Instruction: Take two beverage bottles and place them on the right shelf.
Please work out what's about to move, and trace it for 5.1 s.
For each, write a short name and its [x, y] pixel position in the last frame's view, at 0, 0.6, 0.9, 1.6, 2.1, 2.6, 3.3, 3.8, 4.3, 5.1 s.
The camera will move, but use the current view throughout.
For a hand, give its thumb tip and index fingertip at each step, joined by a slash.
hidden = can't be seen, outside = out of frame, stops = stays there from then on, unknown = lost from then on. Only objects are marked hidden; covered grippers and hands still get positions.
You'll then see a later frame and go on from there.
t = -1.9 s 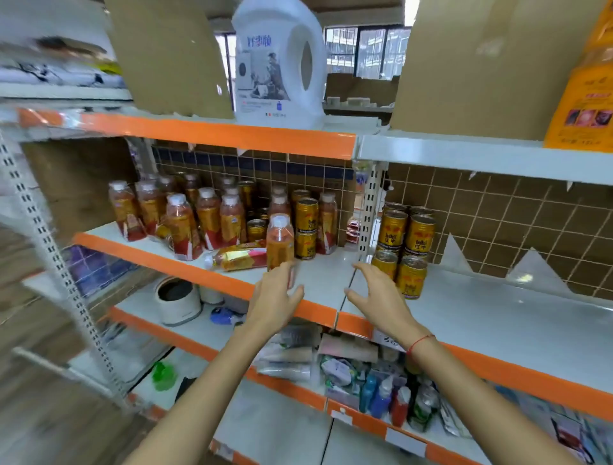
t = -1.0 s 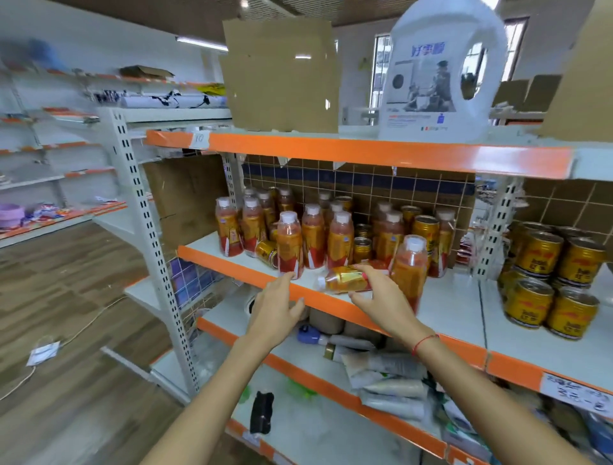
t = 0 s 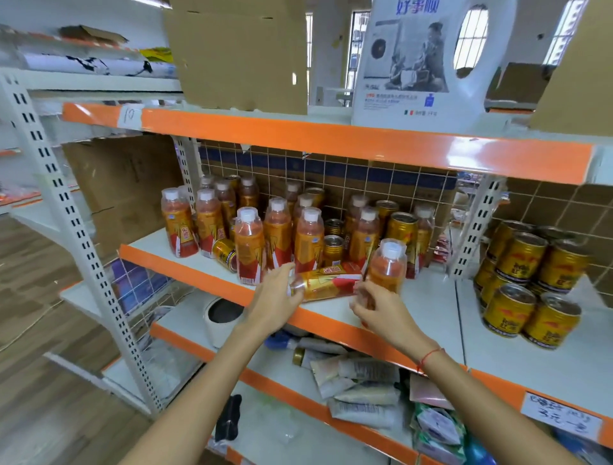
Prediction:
orange drink bottle with white cap: [386, 273] [386, 273] [383, 284] [382, 284] [401, 287] [423, 298] [420, 295] [418, 295] [415, 293] [493, 315]
orange drink bottle with white cap: [308, 242] [308, 242] [309, 239] [305, 241] [327, 226] [371, 278] [376, 285] [375, 284] [375, 285] [422, 295]
left hand: [301, 285]/[294, 259] [314, 260]/[295, 238] [314, 252]/[293, 226] [318, 248]/[299, 227] [333, 234]/[322, 201] [373, 291]/[378, 250] [378, 312]/[373, 266] [377, 306]/[372, 257] [398, 273]/[372, 241] [452, 282]/[426, 248]
right hand: [351, 301]/[351, 286] [379, 304]/[409, 273] [365, 300]/[396, 269] [364, 295]/[391, 268] [382, 297]/[412, 270] [404, 315]/[431, 279] [408, 317]/[431, 278] [405, 313]/[429, 276] [399, 277]/[444, 260] [476, 297]/[529, 274]

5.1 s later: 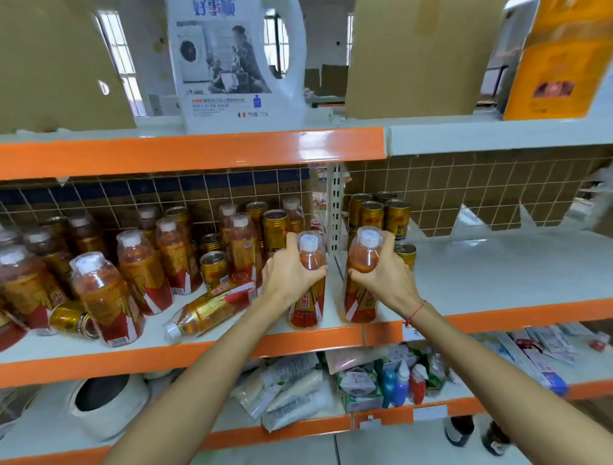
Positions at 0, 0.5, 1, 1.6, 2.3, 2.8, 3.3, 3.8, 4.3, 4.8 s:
orange drink bottle with white cap: [363, 276] [496, 263] [539, 252] [564, 238] [549, 237] [539, 237] [522, 235] [502, 225] [496, 221] [493, 219]
orange drink bottle with white cap: [307, 281] [440, 274] [483, 260] [530, 244] [524, 238] [512, 240] [497, 236] [477, 227] [470, 223] [466, 220]
left hand: [326, 260]/[298, 237] [439, 253]/[407, 228] [480, 244]/[448, 220] [516, 230]/[483, 211] [513, 227]/[481, 208] [510, 276]/[473, 248] [495, 262]/[466, 242] [475, 249]/[450, 231] [468, 245]/[444, 228] [463, 243]/[440, 226]
right hand: [348, 266]/[376, 234] [468, 256]/[488, 221] [513, 244]/[534, 213] [530, 236]/[539, 207] [516, 233]/[525, 208] [518, 274]/[521, 236] [503, 269]/[508, 235] [485, 254]/[491, 227] [480, 249]/[484, 224] [477, 246]/[484, 224]

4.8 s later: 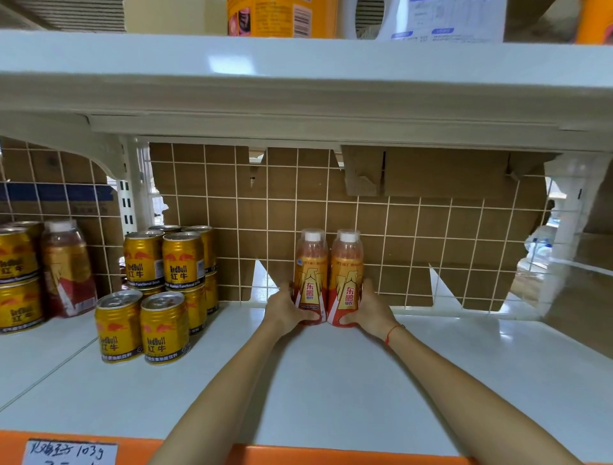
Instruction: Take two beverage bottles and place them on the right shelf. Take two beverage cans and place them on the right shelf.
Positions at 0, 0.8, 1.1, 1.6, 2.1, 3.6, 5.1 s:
orange drink bottle with white cap: [345, 278] [344, 276] [345, 275] [344, 276] [344, 275] [331, 284] [331, 284]
left hand: [319, 313]/[297, 285] [318, 311]/[296, 284] [318, 311]/[296, 283] [317, 311]/[297, 284] [310, 297]/[295, 287] outside outside
right hand: [335, 320]/[352, 288] [334, 317]/[351, 286] [332, 315]/[351, 285] [334, 316]/[352, 284] [333, 309]/[341, 286] [74, 365]/[111, 300] outside

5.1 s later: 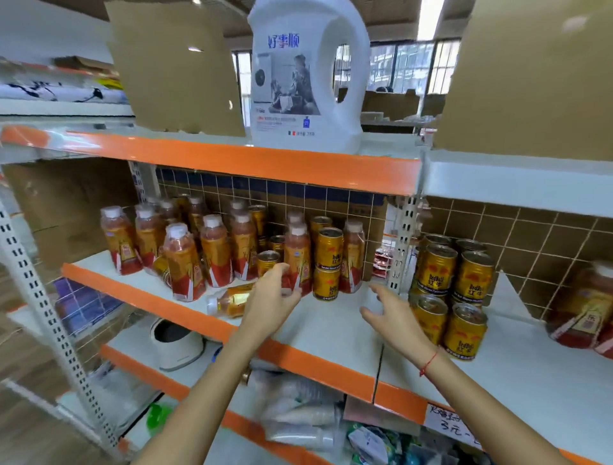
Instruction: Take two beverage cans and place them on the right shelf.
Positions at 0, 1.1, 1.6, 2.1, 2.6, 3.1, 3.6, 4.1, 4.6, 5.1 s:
gold Red Bull can: [268, 264] [268, 264] [271, 263] [268, 264] [257, 258] [275, 268] [364, 301] [421, 287] [440, 289] [440, 289]
gold Red Bull can: [329, 248] [329, 248] [330, 248] [331, 248] [332, 249] [349, 262] [434, 282] [485, 293] [489, 295] [484, 293]
left hand: [299, 286]/[291, 264] [273, 265]/[261, 240] [275, 269]/[273, 255] [277, 272]/[269, 248] [268, 259]/[256, 235] [280, 271]/[286, 245] [354, 311]/[373, 275] [409, 293]/[435, 262] [432, 285]/[461, 268] [449, 288]/[460, 253]
right hand: [360, 304]/[367, 279] [327, 246]/[334, 231] [317, 243]/[324, 230] [318, 244]/[328, 234] [315, 243]/[338, 226] [330, 252]/[354, 231] [418, 274]/[442, 254] [472, 288]/[489, 279] [477, 287]/[491, 280] [481, 299]/[491, 269]

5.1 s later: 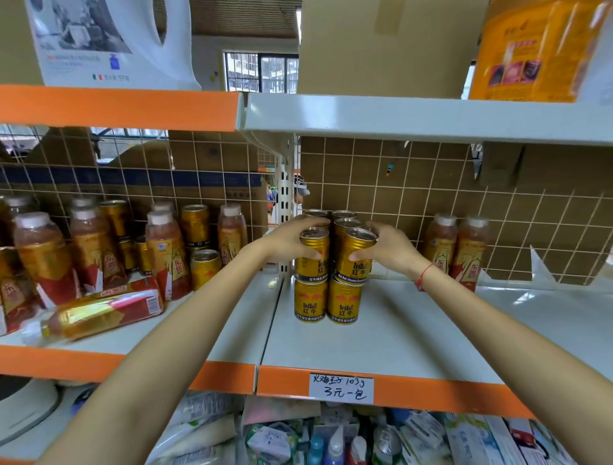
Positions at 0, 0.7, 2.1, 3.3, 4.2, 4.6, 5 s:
left hand: [321, 253]/[328, 218] [334, 279]/[297, 230] [328, 282]/[303, 238] [325, 282]/[303, 239] [326, 262]/[297, 222] [312, 239]/[286, 208] [285, 255]/[260, 219]
right hand: [348, 257]/[356, 230] [336, 282]/[356, 245] [332, 279]/[357, 248] [330, 279]/[356, 250] [338, 266]/[361, 236] [357, 245]/[372, 212] [339, 252]/[350, 215]

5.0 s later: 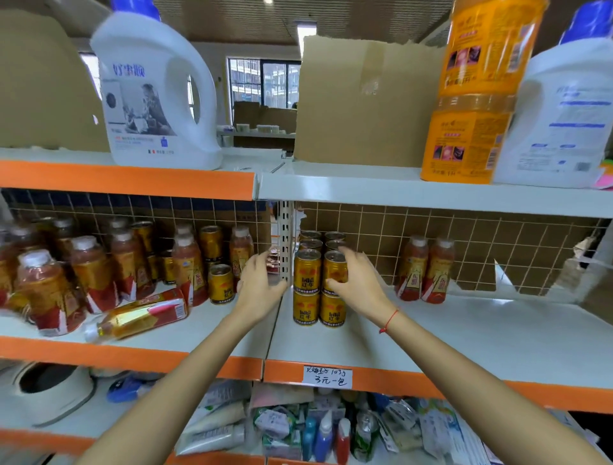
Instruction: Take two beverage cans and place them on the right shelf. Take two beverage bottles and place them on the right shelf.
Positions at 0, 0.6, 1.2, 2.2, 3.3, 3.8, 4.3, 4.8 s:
orange drink bottle with white cap: [49, 292] [49, 292] [49, 292] [49, 292] [61, 297] [60, 297] [59, 297] [64, 296]
orange drink bottle with white cap: [94, 274] [94, 274] [94, 274] [94, 274] [90, 275] [123, 283] [148, 289] [109, 284]
left hand: [286, 277]/[267, 248] [155, 302]/[140, 270] [59, 323]/[46, 292] [29, 268]/[4, 245] [42, 282]/[43, 250] unknown
right hand: [325, 276]/[335, 247] [209, 294]/[223, 263] [128, 309]/[150, 278] [110, 266]/[121, 242] [65, 258]/[87, 234] unknown

